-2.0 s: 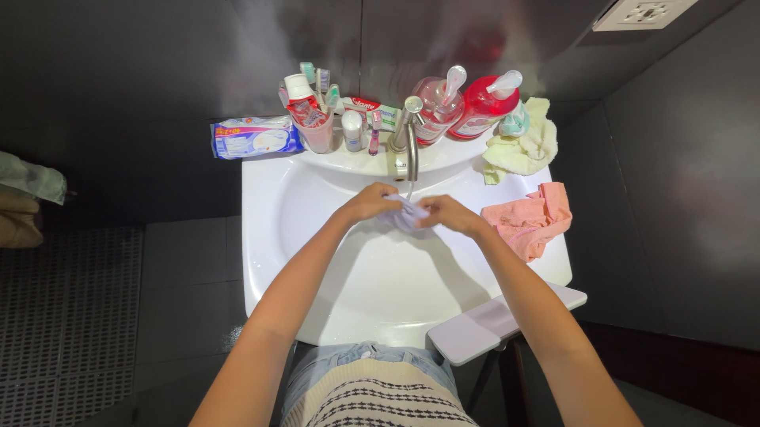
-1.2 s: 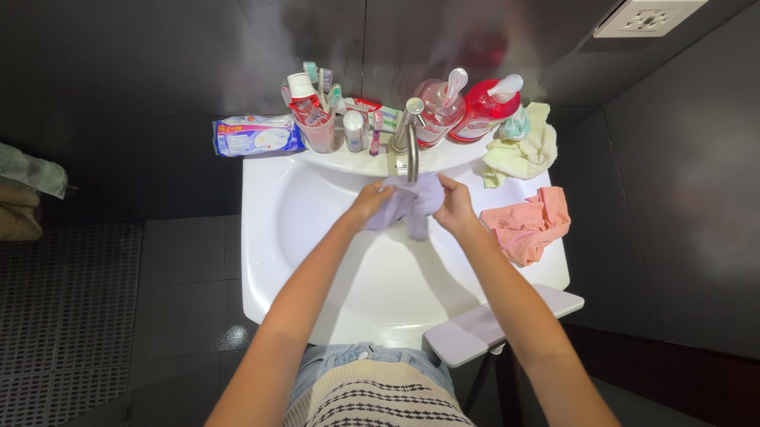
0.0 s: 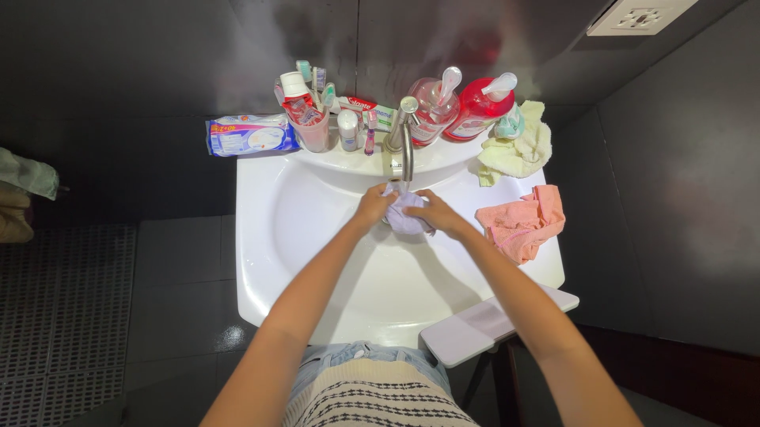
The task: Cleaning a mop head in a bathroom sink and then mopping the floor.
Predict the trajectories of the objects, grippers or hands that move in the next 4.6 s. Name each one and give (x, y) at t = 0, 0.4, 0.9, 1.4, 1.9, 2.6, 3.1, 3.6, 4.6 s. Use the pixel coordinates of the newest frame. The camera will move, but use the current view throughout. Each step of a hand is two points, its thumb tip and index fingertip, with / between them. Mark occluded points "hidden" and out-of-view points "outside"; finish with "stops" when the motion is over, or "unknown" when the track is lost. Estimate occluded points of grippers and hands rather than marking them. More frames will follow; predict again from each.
lavender mop cloth: (406, 213) (406, 212) (428, 225) (439, 178) (441, 172) (433, 163) (435, 169) (431, 202) (411, 197)
left hand: (395, 191)/(397, 191) (402, 199)/(404, 199) (421, 192)/(433, 199) (433, 148)/(446, 156) (433, 140)/(446, 147) (417, 128)/(431, 129) (421, 141)/(437, 146) (437, 180)/(441, 183) (420, 196)/(407, 190)
right hand: (410, 204)/(414, 198) (422, 197)/(421, 200) (447, 146)/(452, 148) (452, 94)/(451, 79) (445, 104)/(435, 91) (433, 76)/(434, 88) (434, 60)/(435, 79) (447, 84)/(452, 71) (413, 183)/(402, 185)

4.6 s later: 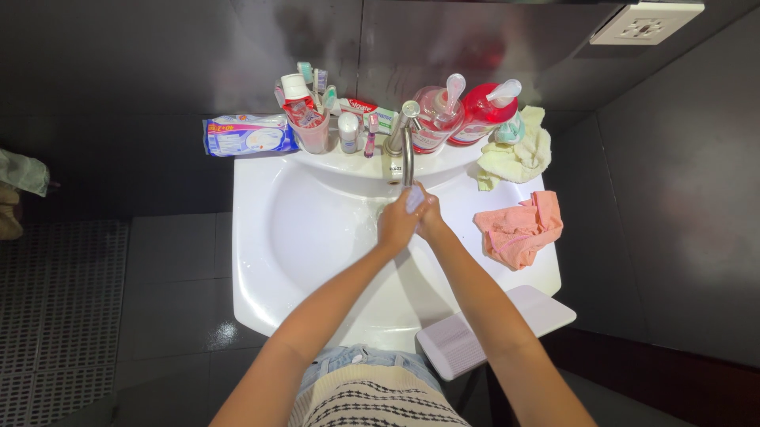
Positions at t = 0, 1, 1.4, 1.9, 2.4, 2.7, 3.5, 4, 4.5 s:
lavender mop cloth: (414, 199) (399, 209) (421, 212) (419, 205) (401, 226) (406, 225) (414, 223) (406, 210) (418, 196)
left hand: (424, 199)/(411, 192) (378, 185)/(393, 196) (426, 206)/(420, 205) (421, 197)/(421, 205) (392, 191)/(387, 206) (416, 190)/(415, 202) (425, 196)/(414, 200) (396, 182)/(393, 189) (432, 194)/(417, 187)
right hand: (417, 184)/(406, 187) (394, 192)/(388, 196) (414, 196)/(409, 198) (416, 193)/(409, 207) (408, 229)/(412, 217) (410, 213)/(416, 211) (421, 193)/(406, 196) (411, 194)/(406, 194) (423, 187)/(408, 184)

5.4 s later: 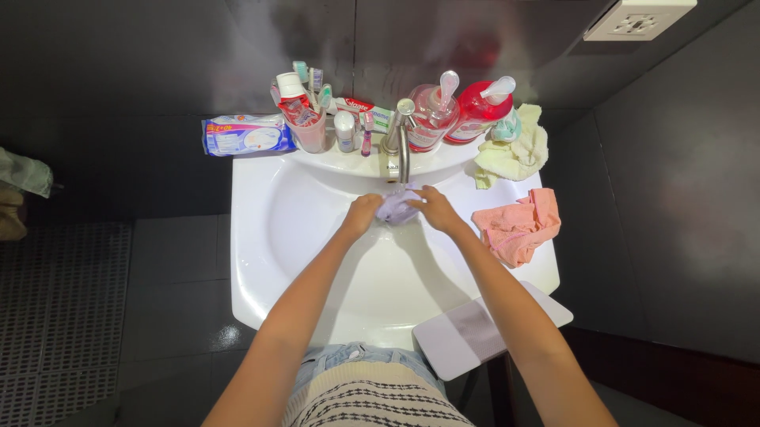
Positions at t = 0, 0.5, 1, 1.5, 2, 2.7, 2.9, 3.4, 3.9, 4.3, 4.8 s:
lavender mop cloth: (398, 206) (392, 213) (392, 214) (392, 224) (389, 214) (374, 235) (378, 229) (373, 230) (388, 220) (391, 217) (389, 237)
chrome faucet lever: (408, 113) (408, 113) (408, 113) (408, 113) (408, 113) (396, 120) (397, 118) (393, 117) stops
left hand: (382, 199)/(384, 204) (392, 213)/(388, 202) (382, 195)/(381, 197) (393, 195)/(385, 197) (385, 211)/(391, 199) (401, 205)/(396, 206) (398, 203)/(395, 204) (398, 206)/(389, 206) (389, 205)/(388, 201) (384, 197)/(386, 203) (399, 211)/(391, 215)
right hand: (410, 200)/(409, 194) (411, 177)/(399, 183) (409, 185)/(393, 191) (396, 200)/(383, 203) (392, 189)/(385, 197) (397, 134)/(400, 125) (398, 132)/(398, 125) (407, 143)/(405, 149) (395, 210)/(391, 208) (402, 183)/(393, 187) (402, 228)/(409, 234)

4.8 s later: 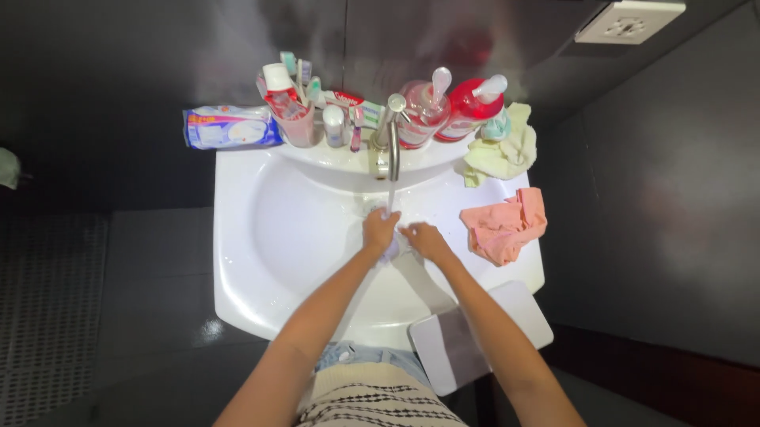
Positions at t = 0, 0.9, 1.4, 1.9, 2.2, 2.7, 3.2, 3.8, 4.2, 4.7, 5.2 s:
lavender mop cloth: (389, 240) (396, 218) (395, 224) (393, 214) (395, 210) (392, 214) (396, 218) (393, 228) (390, 221) (388, 228) (387, 232)
left hand: (400, 214)/(392, 217) (399, 201)/(393, 196) (387, 199)/(388, 212) (385, 191)/(395, 202) (387, 196)/(381, 183) (392, 212)/(389, 208) (385, 201)/(389, 198) (385, 234)/(385, 212) (396, 243)/(391, 215) (387, 245)/(388, 230) (381, 235)/(379, 232)
right hand: (403, 231)/(410, 237) (397, 202)/(396, 199) (401, 203)/(389, 207) (397, 209)/(396, 197) (408, 206)/(401, 192) (401, 199)/(397, 203) (399, 216)/(400, 195) (406, 234)/(397, 213) (390, 229)/(392, 203) (383, 241)/(384, 221) (386, 238)/(389, 232)

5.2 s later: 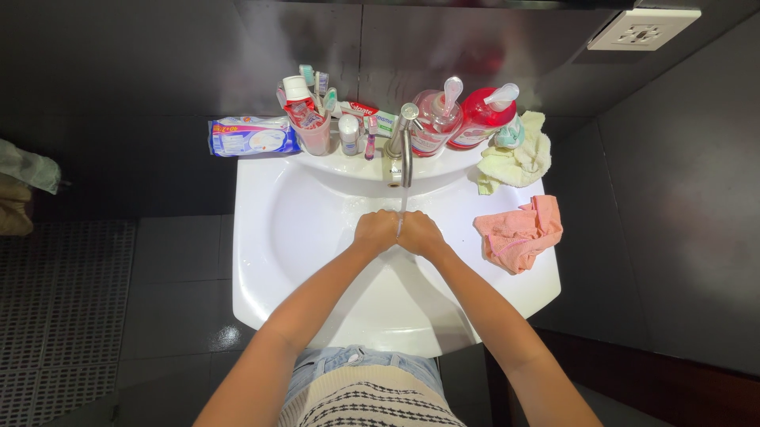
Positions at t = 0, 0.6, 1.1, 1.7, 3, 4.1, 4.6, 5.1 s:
lavender mop cloth: (398, 230) (394, 219) (401, 215) (401, 237) (405, 232) (392, 245) (409, 259) (402, 251)
left hand: (392, 232)/(390, 230) (382, 188)/(400, 216) (395, 201)/(403, 212) (413, 253)/(414, 249) (395, 247)/(391, 238) (381, 269)/(376, 260) (401, 282)/(394, 274) (389, 257)/(389, 255)
right hand: (397, 236)/(400, 230) (411, 226)/(402, 201) (414, 217)/(401, 200) (406, 230)/(399, 221) (419, 159)/(420, 160) (404, 277)/(386, 228) (421, 255)/(422, 250) (408, 259)/(411, 258)

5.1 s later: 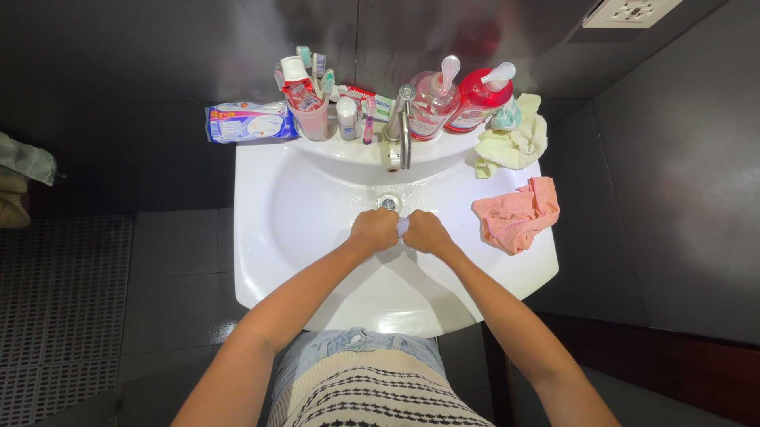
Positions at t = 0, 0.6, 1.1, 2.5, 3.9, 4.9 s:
lavender mop cloth: (403, 228) (401, 235) (395, 244) (461, 370) (481, 365) (560, 370)
flat mop with metal pole: hidden hidden hidden (467, 327) (462, 334) (537, 362)
left hand: (390, 233)/(389, 232) (384, 237)/(386, 236) (377, 242)/(380, 241) (467, 387)/(456, 367) (476, 379)/(477, 354) (563, 401)/(551, 357)
right hand: (409, 236)/(411, 235) (406, 256)/(411, 249) (397, 263)/(400, 257) (496, 387)/(493, 381) (456, 394)/(464, 382) (526, 402)/(534, 384)

